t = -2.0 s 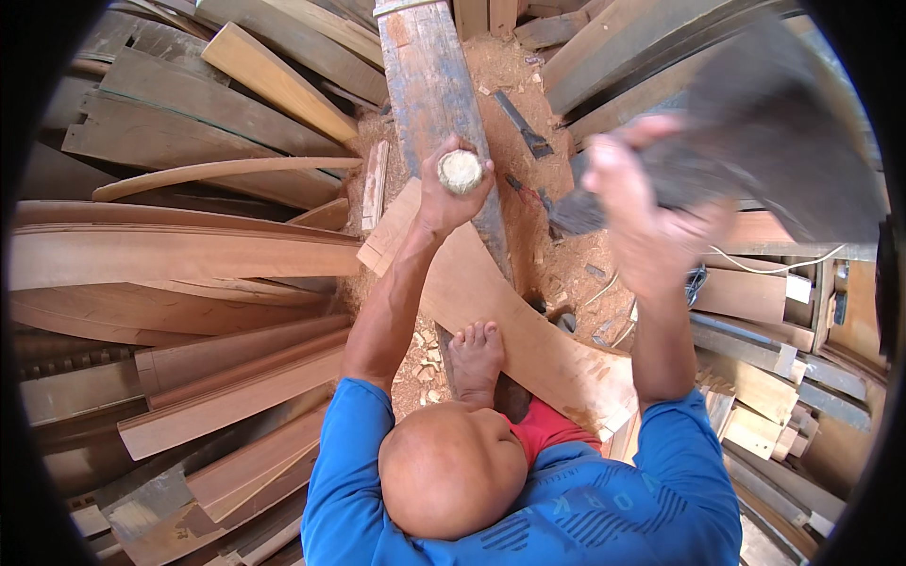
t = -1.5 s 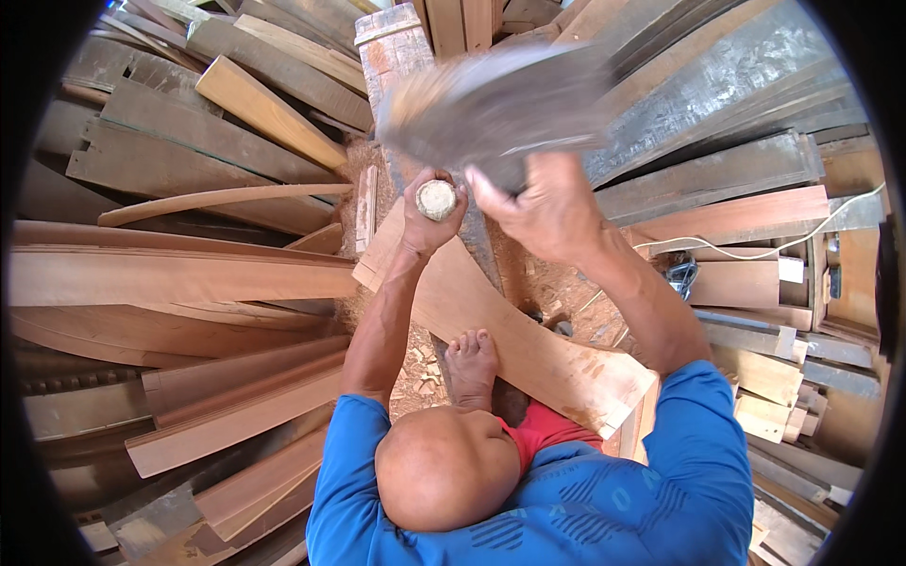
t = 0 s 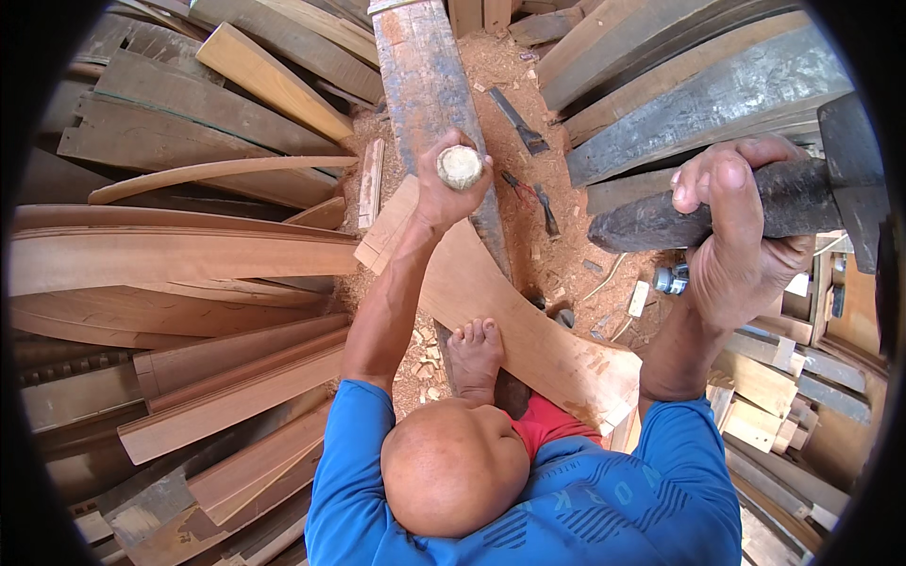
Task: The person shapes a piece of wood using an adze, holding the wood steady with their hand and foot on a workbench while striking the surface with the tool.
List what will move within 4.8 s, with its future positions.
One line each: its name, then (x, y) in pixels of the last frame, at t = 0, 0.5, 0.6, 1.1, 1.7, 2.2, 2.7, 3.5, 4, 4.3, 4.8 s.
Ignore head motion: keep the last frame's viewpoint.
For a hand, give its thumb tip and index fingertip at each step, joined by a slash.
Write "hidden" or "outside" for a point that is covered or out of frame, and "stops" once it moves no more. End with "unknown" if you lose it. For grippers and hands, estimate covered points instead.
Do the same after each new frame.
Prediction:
dark wooden mallet: (821, 191) (645, 119) (514, 144) (504, 149) (775, 153) (613, 97) (589, 136) (802, 185) (546, 156) (578, 155) (779, 179)
chisel with round wooden handle: (459, 167) (462, 171) (468, 180) (458, 193) (453, 163) (461, 195) (461, 171) (466, 188) (465, 202) (454, 167) (461, 174)
left hand: (489, 159)/(473, 158) (494, 163)/(480, 160) (495, 165)/(481, 163) (488, 188)/(479, 175) (485, 156)/(470, 158) (491, 184)/(475, 187) (488, 158)/(474, 163) (495, 178)/(481, 179) (494, 192)/(479, 188) (486, 166)/(470, 165) (490, 165)/(475, 169)
right hand: (722, 155)/(734, 149) (571, 164)/(586, 144) (552, 182)/(564, 157) (539, 201)/(548, 160) (668, 176)/(684, 170) (573, 167)/(580, 142) (558, 211)/(568, 193) (629, 180)/(641, 154) (550, 215)/(551, 184) (561, 230)/(570, 204) (673, 206)/(687, 198)

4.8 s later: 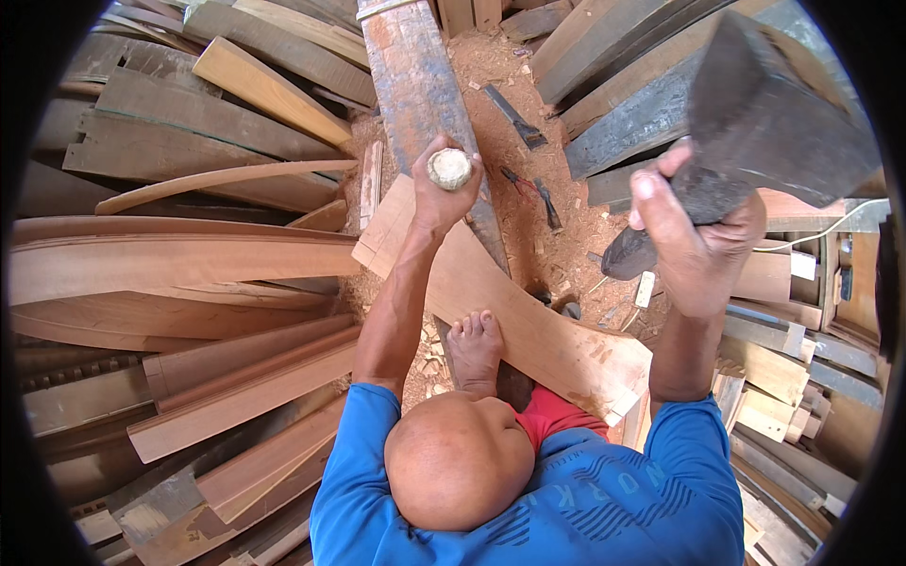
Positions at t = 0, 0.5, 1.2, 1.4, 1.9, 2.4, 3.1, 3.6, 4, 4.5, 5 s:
dark wooden mallet: (757, 139) (804, 164) (519, 154) (576, 144) (722, 145) (595, 178) (733, 178) (725, 152) (617, 103) (544, 139) (676, 143)
chisel with round wooden handle: (449, 168) (465, 188) (466, 209) (455, 172) (464, 195) (451, 173) (443, 156) (447, 169) (445, 176) (432, 156) (445, 155)
left hand: (477, 158)/(462, 162) (495, 173)/(479, 179) (498, 198)/(487, 183) (485, 164)/(470, 166) (495, 184)/(484, 184) (481, 161)/(467, 166) (475, 145)/(459, 147) (475, 160)/(460, 160) (473, 165)/(459, 165) (464, 148)/(450, 145) (473, 145)/(458, 146)
right hand: (648, 178)/(660, 168) (638, 174)/(649, 160) (549, 223)/(549, 193) (553, 226)/(562, 202) (582, 186)/(588, 168) (559, 247)/(566, 219) (643, 188)/(664, 160) (578, 158)/(584, 133) (521, 164)/(527, 138) (520, 211)/(534, 189) (579, 189)/(595, 179)

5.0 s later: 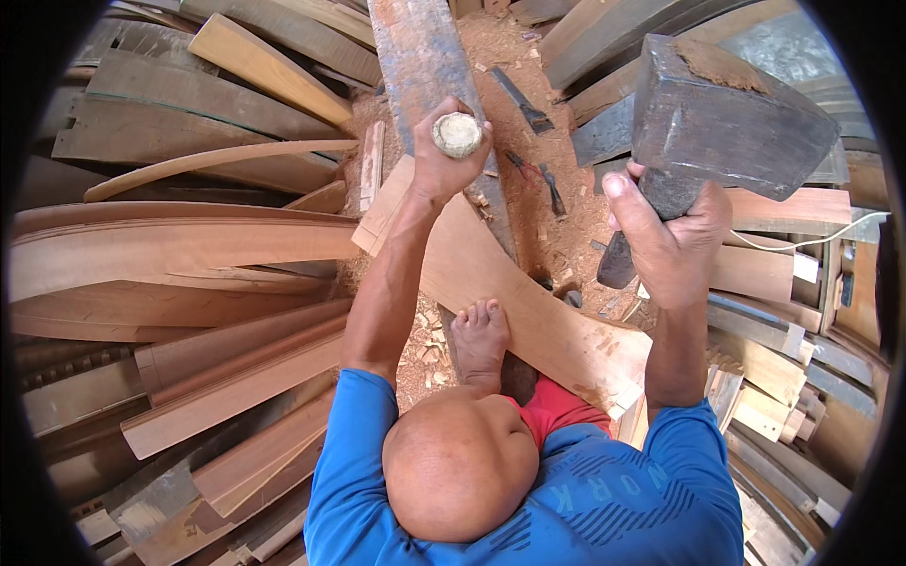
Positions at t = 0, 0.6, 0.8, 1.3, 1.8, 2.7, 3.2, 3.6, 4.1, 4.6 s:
dark wooden mallet: (715, 139) (729, 145) (729, 144) (743, 148) (551, 85) (492, 118) (634, 96) (645, 96) (485, 129) (514, 115)
chisel with round wooden handle: (457, 134) (455, 136) (456, 137) (454, 150) (451, 156) (446, 173) (442, 138) (454, 158) (447, 173) (450, 169)
left hand: (488, 125)/(472, 125) (489, 128)/(471, 129) (487, 129)/(470, 129) (487, 139)/(470, 140) (485, 146)/(467, 147) (478, 164)/(466, 149) (476, 128)/(460, 131) (486, 152)/(468, 144) (483, 160)/(466, 161) (480, 158)/(463, 156)
right hand: (612, 178)/(628, 169) (623, 183)/(638, 171) (624, 182)/(637, 172) (631, 180)/(648, 169) (548, 155)/(561, 125) (533, 177)/(541, 150) (570, 171)/(585, 143) (548, 167)/(559, 153) (520, 167)/(534, 143) (542, 187)/(546, 157)

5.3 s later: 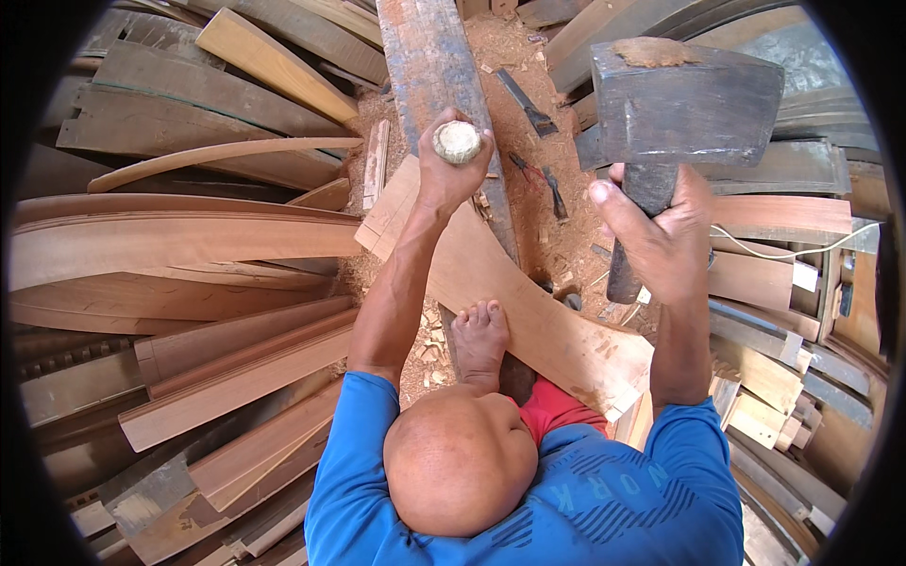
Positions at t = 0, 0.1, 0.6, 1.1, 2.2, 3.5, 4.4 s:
dark wooden mallet: (679, 122) (690, 120) (515, 115) (506, 132) (699, 118) (749, 127) (587, 143)
chisel with round wooden handle: (456, 143) (458, 145) (459, 179) (459, 191) (469, 171) (475, 170) (473, 160)
left hand: (489, 134)/(474, 138) (489, 138)/(474, 140) (492, 165)/(476, 168) (499, 177)/(481, 177) (498, 159)/(482, 161) (503, 158)/(486, 162) (504, 160)/(488, 154)
right hand: (601, 184)/(617, 173) (607, 183)/(623, 176) (548, 166)/(565, 153) (551, 183)/(550, 155) (580, 159)/(590, 146) (636, 167)/(649, 151) (566, 211)/(576, 188)

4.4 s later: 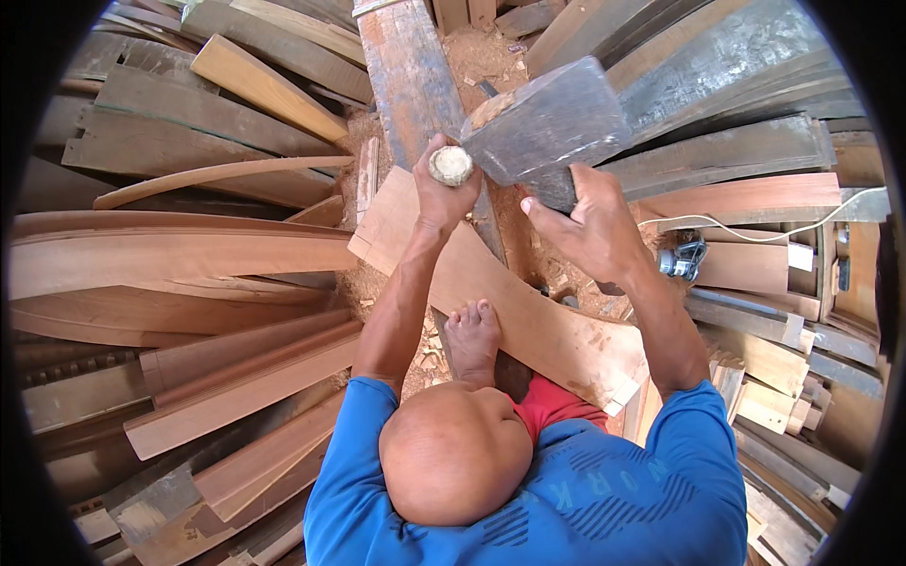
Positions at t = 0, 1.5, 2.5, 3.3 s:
dark wooden mallet: (546, 134) (644, 287) (634, 129) (645, 60)
chisel with round wooden handle: (450, 166) (411, 301) (417, 112) (424, 127)
left hand: (479, 163)/(463, 159) (429, 293)/(414, 284) (450, 103)/(442, 99) (452, 115)/(446, 114)
right hand: (532, 200)/(541, 178) (633, 325)/(638, 321) (581, 165)/(586, 159) (664, 10)/(650, 0)

